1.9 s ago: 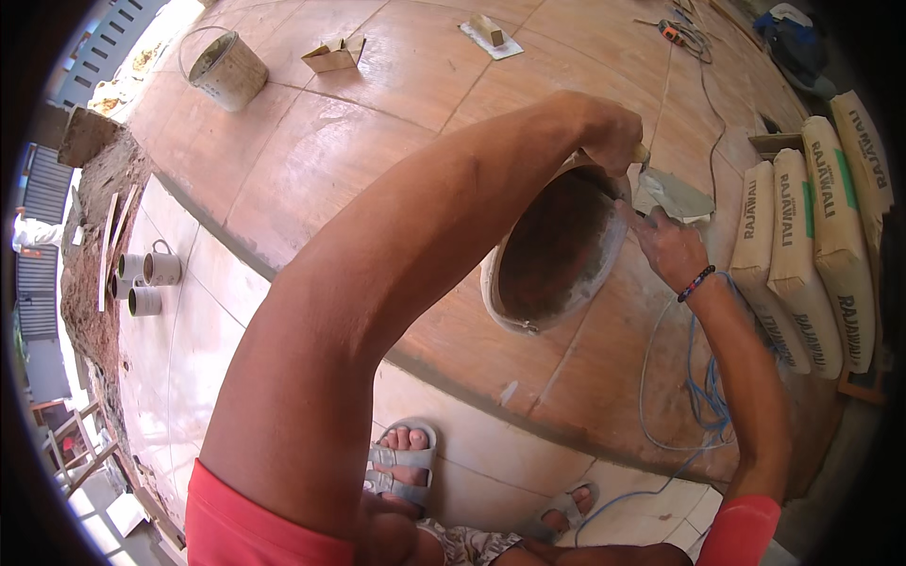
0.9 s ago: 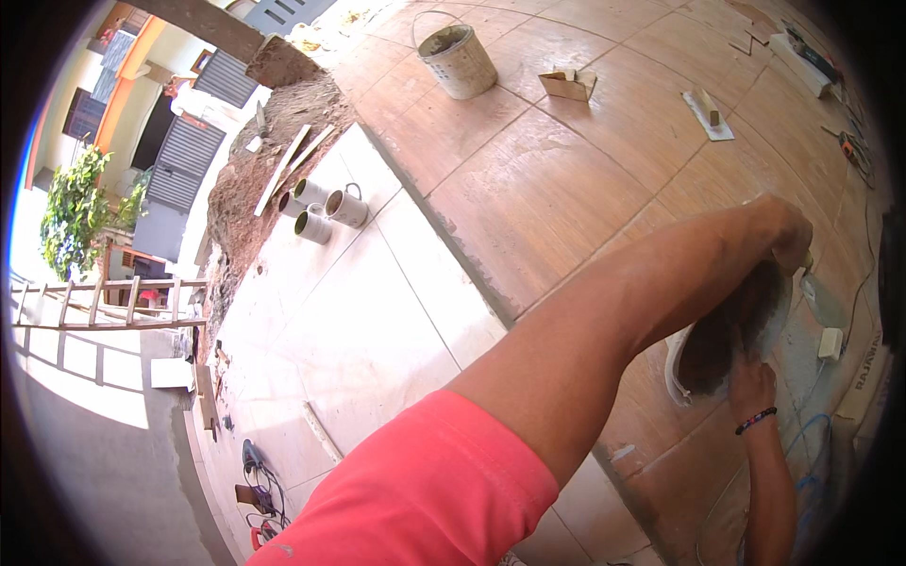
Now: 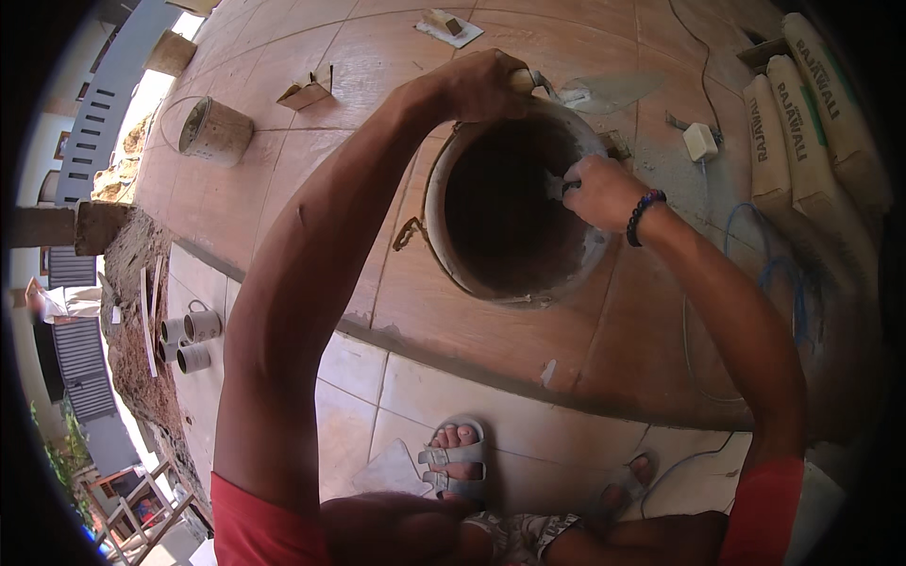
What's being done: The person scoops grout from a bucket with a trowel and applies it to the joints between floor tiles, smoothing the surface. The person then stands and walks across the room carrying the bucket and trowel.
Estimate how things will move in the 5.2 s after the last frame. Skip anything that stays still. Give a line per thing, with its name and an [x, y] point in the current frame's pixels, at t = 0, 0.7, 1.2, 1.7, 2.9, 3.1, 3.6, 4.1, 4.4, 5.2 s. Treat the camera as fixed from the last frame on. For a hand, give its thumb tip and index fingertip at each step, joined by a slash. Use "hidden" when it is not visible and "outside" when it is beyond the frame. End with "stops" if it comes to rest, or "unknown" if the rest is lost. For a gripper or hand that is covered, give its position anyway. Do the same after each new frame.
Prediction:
grout bucket with wire handle: [517, 202] [515, 224] [521, 226] [516, 225] [519, 233] [525, 231] [522, 222] [528, 220] [519, 219] [520, 229]
rounded trowel with wooden handle: [583, 93] [615, 133] [627, 146] [623, 144] [619, 147] [631, 154] [626, 140] [616, 129] [602, 118] [601, 124]
putty knife with black handle: [558, 185] [517, 224] [516, 252] [500, 256] [511, 241] [513, 237] [544, 204] [534, 191] [546, 216] [559, 251]
left hand: [523, 110]/[525, 92] [538, 137]/[550, 114] [554, 141]/[566, 121] [553, 142]/[565, 121] [550, 147]/[561, 126] [562, 150]/[571, 128] [558, 134]/[568, 115] [558, 125]/[560, 111] [546, 115]/[542, 111] [537, 133]/[533, 118]
right hand: [575, 193]/[576, 181] [529, 245]/[528, 241] [531, 275]/[532, 267] [523, 281]/[517, 260] [549, 277]/[545, 260] [534, 264]/[530, 246] [561, 224]/[554, 209] [559, 207]/[542, 191] [577, 243]/[557, 215] [581, 274]/[569, 252]

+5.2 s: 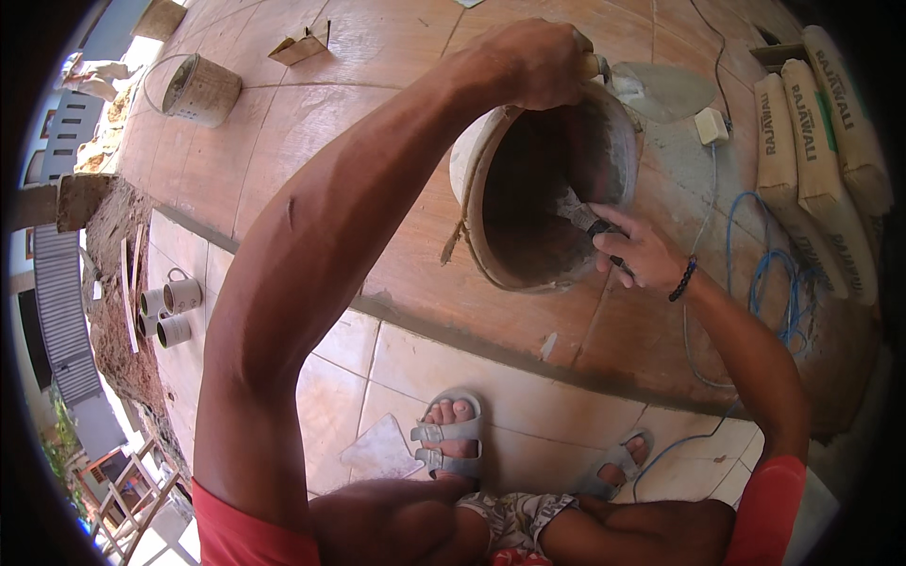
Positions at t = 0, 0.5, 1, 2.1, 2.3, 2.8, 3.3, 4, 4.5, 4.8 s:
grout bucket with wire handle: [545, 187] [553, 200] [544, 201] [538, 213] [538, 213] [521, 199] [531, 190] [534, 198] stops
rounded trowel with wooden handle: [637, 86] [666, 111] [650, 99] [612, 93] [599, 88] [577, 68] [608, 77] [620, 90] [623, 83] [626, 79]
putty knife with black handle: [580, 215] [600, 202] [560, 241] [569, 281] [543, 297] [563, 198] [513, 195] [516, 218] [538, 214] [536, 158]
left hand: [570, 88]/[565, 72] [604, 99]/[605, 85] [577, 108]/[572, 80] [536, 123]/[530, 87] [526, 127]/[516, 93] [509, 102]/[499, 72] [528, 99]/[523, 72] [536, 105]/[533, 80] [543, 101]/[542, 62] [554, 87]/[550, 66]
right hand: [603, 241]/[589, 217] [616, 229]/[601, 187] [567, 265]/[564, 230] [587, 319]/[585, 281] [556, 332]/[555, 298] [588, 224]/[581, 203] [526, 230]/[528, 231] [533, 244]/[533, 240] [563, 237]/[556, 214] [571, 184]/[551, 159]

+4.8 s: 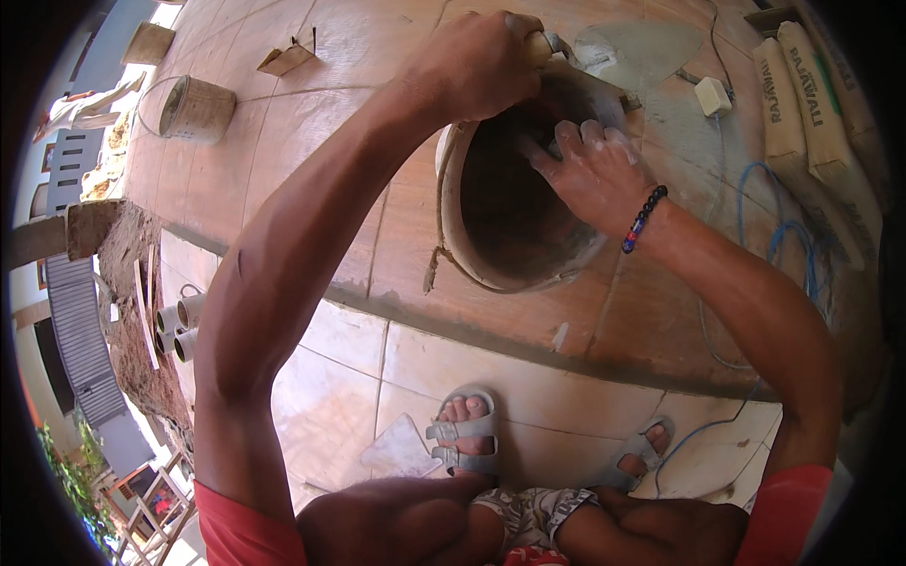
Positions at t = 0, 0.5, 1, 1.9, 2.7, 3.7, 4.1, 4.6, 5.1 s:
grout bucket with wire handle: [532, 184] [535, 187] [540, 188] [547, 199] [441, 168] [414, 175] stops
rounded trowel with wooden handle: [609, 52] [604, 57] [618, 63] [638, 73] [392, 74] [417, 196] [367, 187] stops
putty knife with black handle: [527, 144] [556, 194] [571, 208] [562, 248] [639, 220] [821, 381] [797, 444] [772, 473] [762, 439]
blue electrical cable: [793, 258] [793, 258] [793, 258] [793, 258] [793, 258] [793, 258] [793, 258] [791, 313] [796, 316]
left hand: [533, 69]/[529, 48] [543, 48]/[527, 60] [533, 93]/[537, 68] [556, 99]/[550, 72] [356, 120]/[337, 99] [377, 190]/[378, 151] [657, 438]/[683, 414] [708, 449]/[708, 429] [743, 492]/[755, 480]
right hand: [566, 168]/[542, 144] [580, 217]/[570, 198] [597, 231]/[590, 199] [570, 270]/[564, 243] [708, 271]/[663, 235] [816, 424]/[811, 387] [792, 465]/[790, 447] [768, 486]/[765, 476] [754, 457]/[760, 444]

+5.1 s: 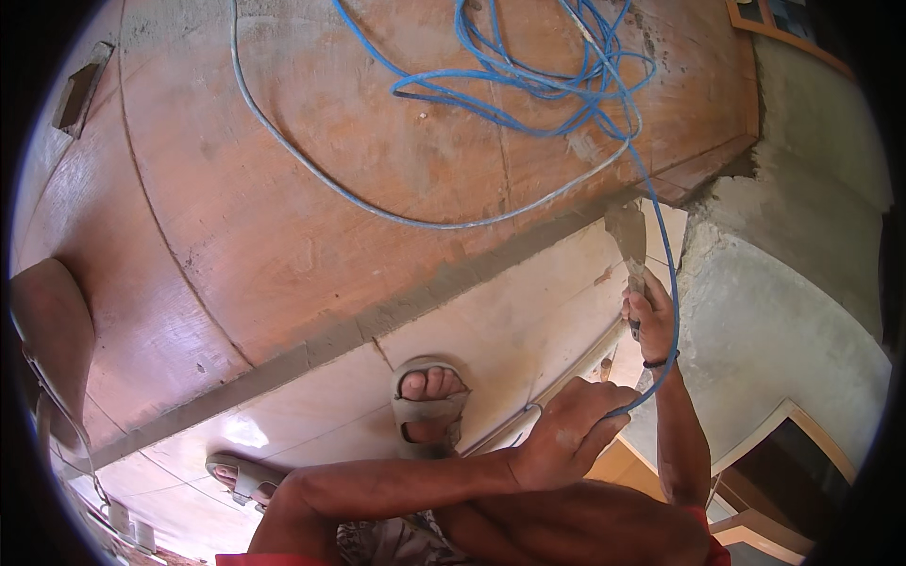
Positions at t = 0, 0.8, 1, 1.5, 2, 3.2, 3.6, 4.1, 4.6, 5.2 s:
putty knife with black handle: [633, 262] [596, 248] [606, 258] [606, 213] [604, 227] [618, 255] [637, 211] [588, 242] [552, 286] [597, 227]
left hand: [617, 421]/[632, 397] [630, 435]/[647, 417] [624, 433]/[641, 414] [616, 435]/[633, 415] [618, 437]/[634, 416] [614, 436]/[628, 418] [614, 437]/[627, 420] [618, 438]/[628, 420] [610, 443]/[626, 425] [617, 446]/[628, 427]
right hand: [632, 292]/[635, 267] [614, 282]/[603, 253] [630, 293]/[616, 263] [633, 240]/[618, 208] [636, 253]/[614, 233] [650, 277]/[630, 252] [657, 238]/[646, 212] [618, 265]/[600, 241] [593, 315]/[572, 286] [625, 256]/[612, 229]

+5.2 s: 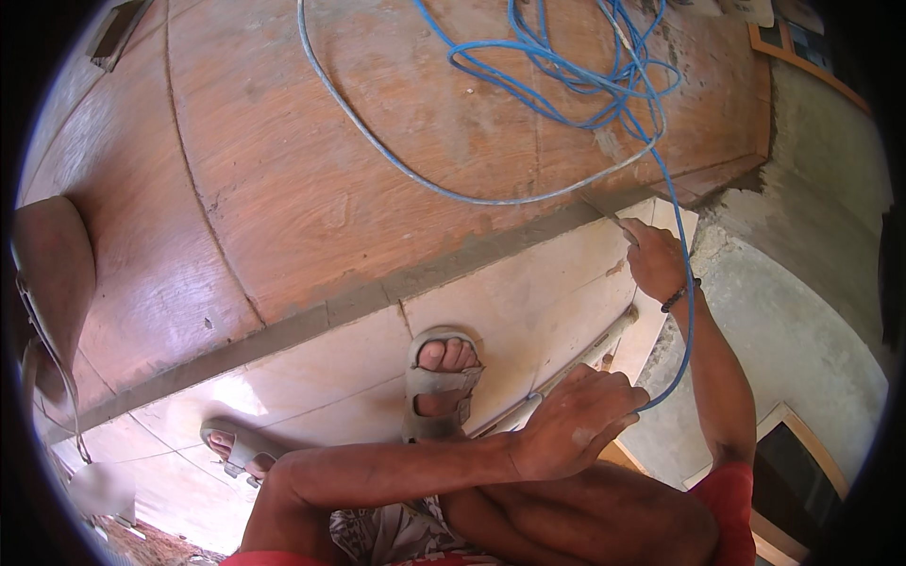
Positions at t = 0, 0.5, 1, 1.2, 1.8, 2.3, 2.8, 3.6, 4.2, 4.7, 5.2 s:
putty knife with black handle: [613, 219] [561, 247] [519, 301] [591, 290] [566, 228] [568, 283] [567, 258] [607, 230] [533, 265] [573, 277] [600, 231]
left hand: [632, 422]/[643, 403] [623, 430]/[640, 411] [613, 457]/[628, 440] [612, 466]/[629, 447] [610, 464]/[635, 449] [612, 466]/[632, 453] [614, 466]/[630, 455] [608, 472]/[635, 453] [608, 473]/[623, 463] [598, 481]/[615, 470] [601, 477]/[625, 460]
right hand: [638, 248]/[627, 223] [594, 276]/[575, 250] [569, 330]/[545, 297] [614, 322]/[597, 286] [581, 279]/[575, 233] [602, 327]/[585, 283] [596, 296]/[578, 261] [629, 266]/[617, 233] [572, 295]/[553, 265] [611, 315]/[589, 276] [630, 255]/[614, 232]

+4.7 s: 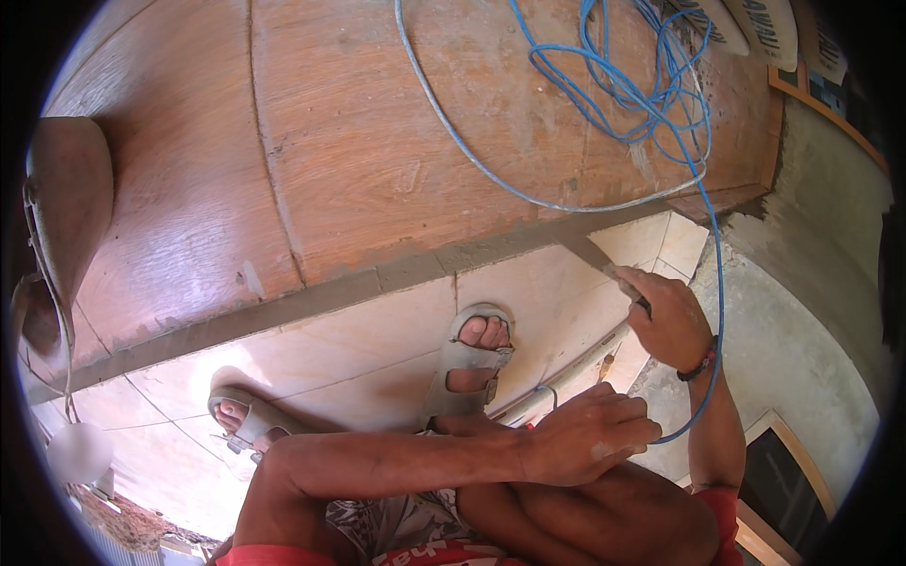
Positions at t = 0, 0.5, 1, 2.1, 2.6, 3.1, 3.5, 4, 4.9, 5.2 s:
putty knife with black handle: [609, 269] [626, 233] [590, 244] [634, 235] [597, 243] [546, 284] [542, 259] [490, 253] [619, 228] [642, 222]
left hand: [629, 453]/[646, 441] [631, 449]/[654, 432] [627, 450]/[650, 434] [628, 459]/[640, 448] [630, 459]/[645, 445] [627, 460]/[642, 449] [627, 467]/[636, 457] [629, 451]/[649, 438] [647, 449]/[665, 431] [652, 443]/[667, 431]
right hand: [640, 305]/[622, 269] [651, 257]/[638, 235] [623, 273]/[604, 243] [657, 265]/[644, 240] [630, 270]/[613, 245] [592, 321]/[569, 284] [594, 280]/[558, 250] [546, 248]/[508, 241] [653, 242]/[629, 225] [671, 236]/[650, 219]

